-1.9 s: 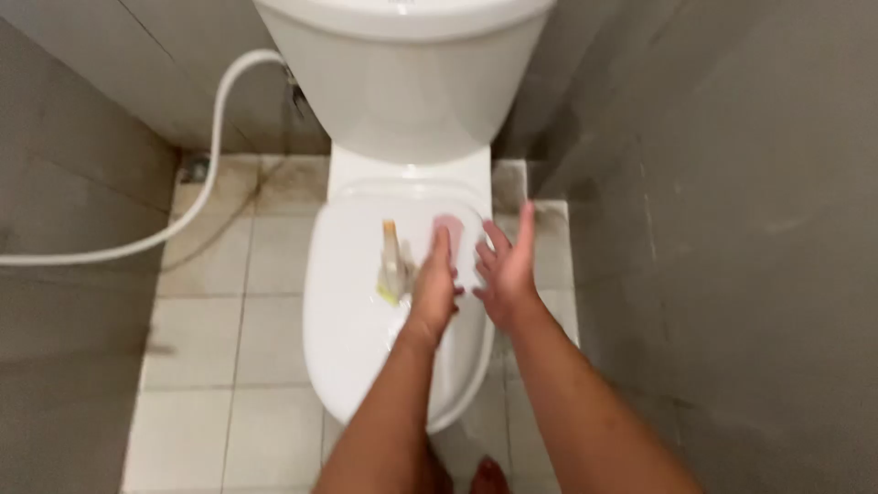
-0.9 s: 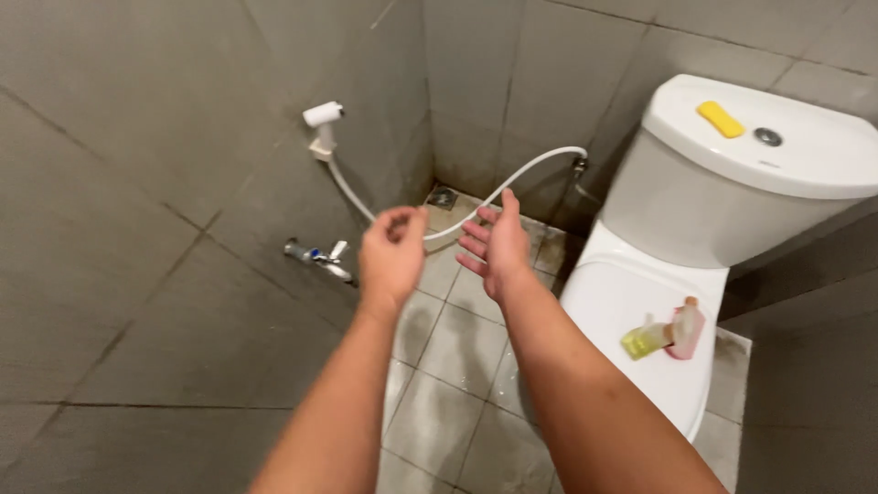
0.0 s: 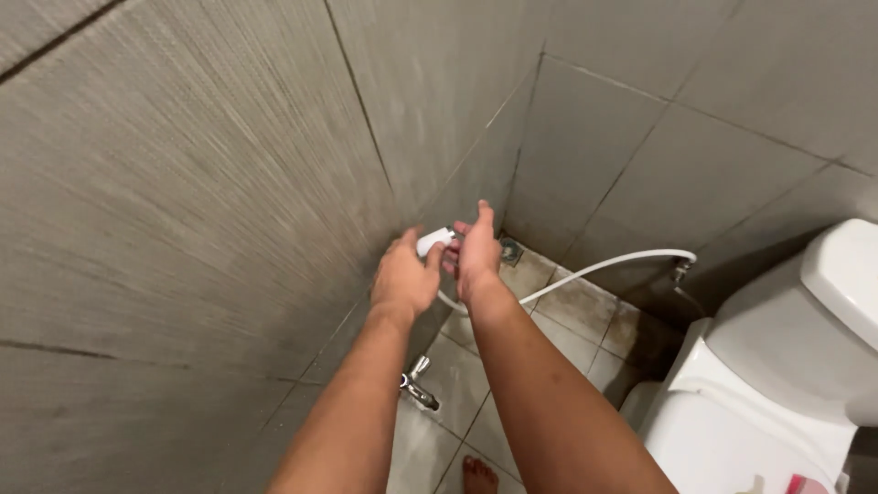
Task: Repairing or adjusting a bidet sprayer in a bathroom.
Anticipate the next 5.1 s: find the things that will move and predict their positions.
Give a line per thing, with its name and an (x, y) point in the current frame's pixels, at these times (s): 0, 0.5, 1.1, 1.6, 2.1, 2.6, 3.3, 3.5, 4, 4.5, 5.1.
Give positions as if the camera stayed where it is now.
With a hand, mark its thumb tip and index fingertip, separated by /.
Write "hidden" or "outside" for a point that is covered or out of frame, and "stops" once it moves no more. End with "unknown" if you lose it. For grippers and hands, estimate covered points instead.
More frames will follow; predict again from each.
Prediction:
white bidet sprayer with hose: (432, 244) (421, 242) (485, 261) (506, 309) (584, 406) (532, 367) (581, 340) (590, 345) (535, 290) (491, 289) (599, 455)
left hand: (439, 246)/(417, 227) (423, 243)/(415, 235) (466, 282)/(461, 275) (572, 351)/(566, 330) (683, 478)/(671, 453) (659, 386)/(630, 369) (596, 369)/(587, 329) (602, 373)/(594, 331) (491, 271)/(485, 243) (450, 302)/(444, 293) (597, 493)/(593, 450)
right hand: (484, 203)/(450, 223) (428, 219)/(423, 238) (500, 233)/(480, 254) (582, 291)/(553, 305) (674, 384)/(635, 390) (692, 337)/(615, 324) (624, 326)/(573, 310) (636, 334)/(590, 319) (605, 281)/(563, 278) (542, 260)/(509, 267) (636, 407)/(610, 416)

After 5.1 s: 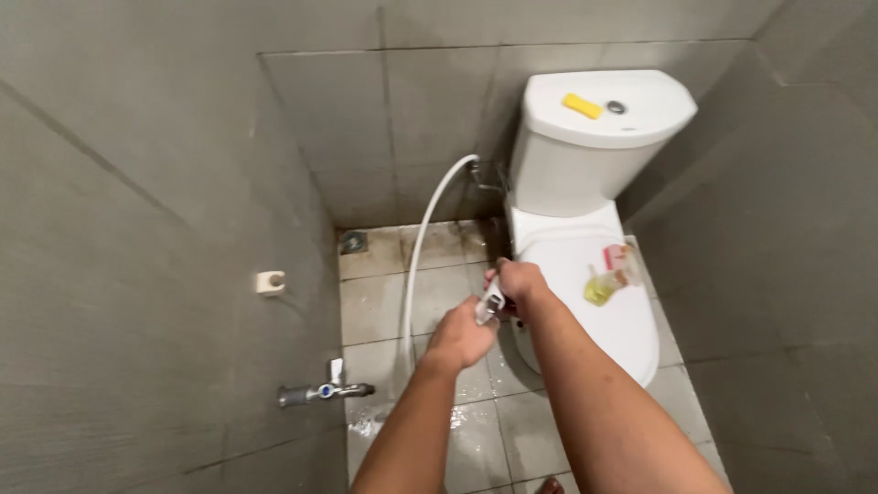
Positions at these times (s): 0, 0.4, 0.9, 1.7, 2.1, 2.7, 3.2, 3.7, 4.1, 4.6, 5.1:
white bidet sprayer with hose: (490, 302) (623, 340) (804, 379) (807, 290) (772, 281) (816, 287) (827, 301) stops
left hand: (494, 320)/(483, 300) (647, 376)/(632, 375) (826, 411)/(795, 405) (821, 303)/(797, 322) (794, 291)/(758, 304) (803, 290)/(774, 307) (813, 293)/(777, 306) (792, 290)/(760, 294) (823, 275)/(795, 284) (827, 281)/(783, 282) (834, 278)/(794, 277)
right hand: (498, 261)/(486, 276) (626, 310)/(625, 312) (776, 341)/(766, 335) (778, 273)/(767, 266) (818, 250)/(752, 276) (816, 263)/(800, 286) (859, 257)/(828, 274) (857, 250)/(829, 271) (860, 246)/(831, 268) (856, 247)/(824, 266) (856, 246)/(823, 267)

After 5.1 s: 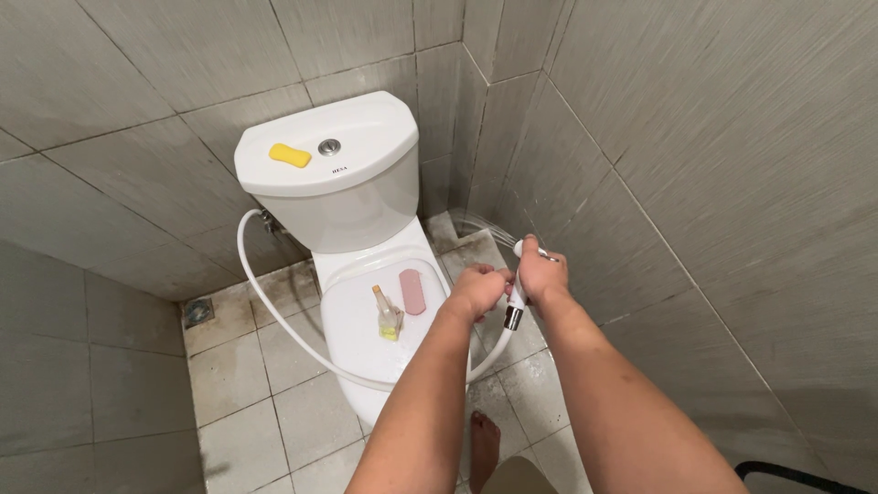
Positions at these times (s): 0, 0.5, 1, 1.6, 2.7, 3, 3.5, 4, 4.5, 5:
white bidet sprayer with hose: (517, 292) (527, 294) (529, 295) (534, 300) (541, 291) (539, 289) (543, 289) (546, 294) (543, 344) (527, 380)
left hand: (511, 275)/(497, 274) (511, 273)/(497, 271) (496, 262)/(500, 266) (506, 284)/(511, 284) (527, 276)/(532, 272) (521, 271)/(524, 271) (536, 274)/(532, 283) (537, 260)/(539, 278) (519, 282)/(512, 295) (515, 311)/(509, 318)
right hand: (529, 235)/(517, 259) (539, 237)/(527, 258) (540, 241)/(527, 261) (546, 247)/(532, 269) (541, 240)/(533, 263) (539, 237)/(527, 257) (547, 238)/(537, 258) (554, 242)/(542, 262) (561, 291)/(546, 312) (545, 325)/(528, 338)

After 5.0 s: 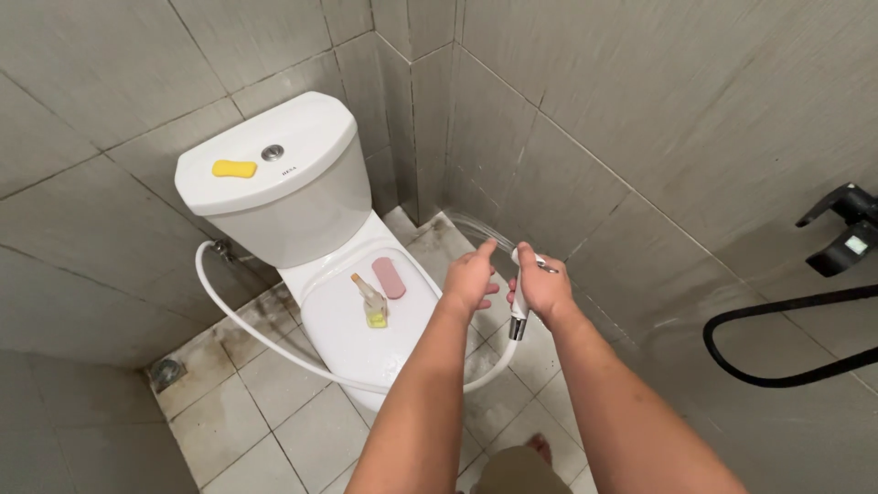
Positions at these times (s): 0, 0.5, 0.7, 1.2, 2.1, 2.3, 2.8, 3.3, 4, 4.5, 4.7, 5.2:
white bidet sprayer with hose: (520, 298) (551, 308) (564, 326) (578, 369) (548, 432) (548, 435) (584, 423) (624, 422) (621, 417) stops
left hand: (493, 240)/(490, 255) (512, 254)/(516, 258) (529, 279)/(533, 281) (547, 327)/(552, 324) (523, 381)/(540, 372) (524, 382)/(537, 374) (556, 371)/(574, 369) (598, 380)/(610, 380) (598, 389)/(611, 385) (596, 390)/(607, 388) (591, 383)/(602, 380) (599, 383)/(607, 374)
right hand: (522, 244)/(511, 264) (548, 251)/(539, 266) (564, 270)/(553, 284) (578, 320)/(561, 327) (553, 382)/(539, 381) (554, 380)/(540, 382) (587, 367)/(568, 388) (626, 372)/(608, 388) (634, 376)/(609, 389) (634, 375)/(606, 379) (637, 376)/(610, 380) (632, 377)/(611, 403)

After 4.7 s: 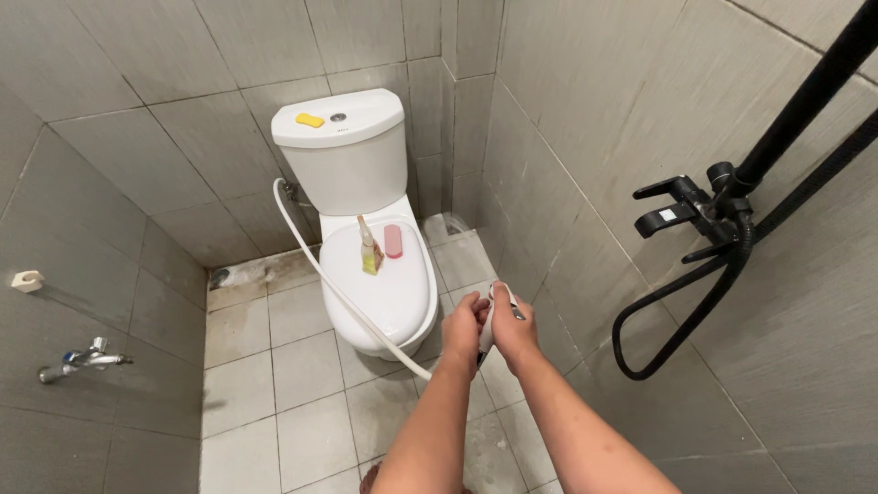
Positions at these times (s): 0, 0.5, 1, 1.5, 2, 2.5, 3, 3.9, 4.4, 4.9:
right hand: (499, 285)/(489, 296) (494, 282)/(478, 303) (489, 285)/(474, 305) (488, 281)/(474, 302) (486, 280)/(475, 296) (489, 281)/(478, 296) (495, 282)/(489, 297) (494, 282)/(489, 298) (489, 287)/(480, 303) (488, 288)/(479, 303)

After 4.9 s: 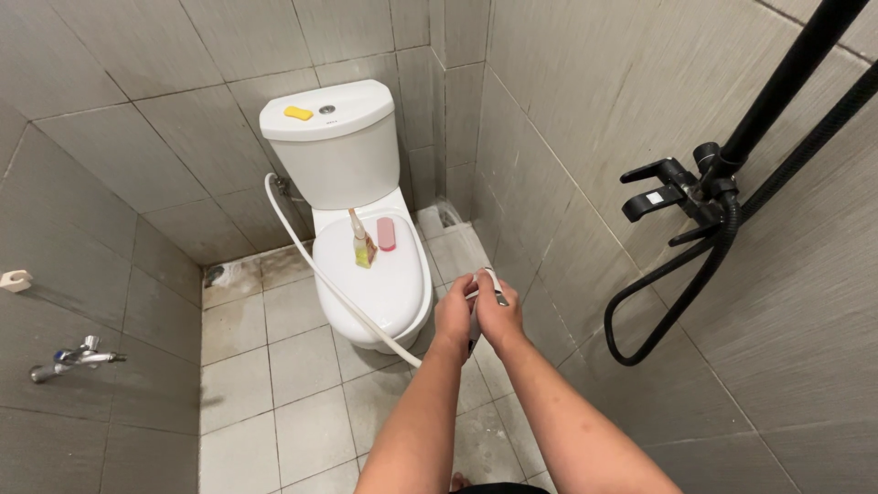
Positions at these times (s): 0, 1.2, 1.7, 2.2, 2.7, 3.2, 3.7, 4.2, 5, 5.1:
left hand: (466, 276)/(481, 280) (468, 277)/(483, 279) (466, 278)/(481, 280) (466, 278)/(482, 283) (467, 278)/(481, 282) (469, 280)/(483, 281) (478, 286)/(492, 292) stops
right hand: (483, 273)/(474, 288) (485, 273)/(476, 289) (484, 274)/(475, 290) (484, 273)/(475, 290) (483, 274)/(473, 292) (485, 275)/(475, 293) (496, 281)/(487, 298) stops

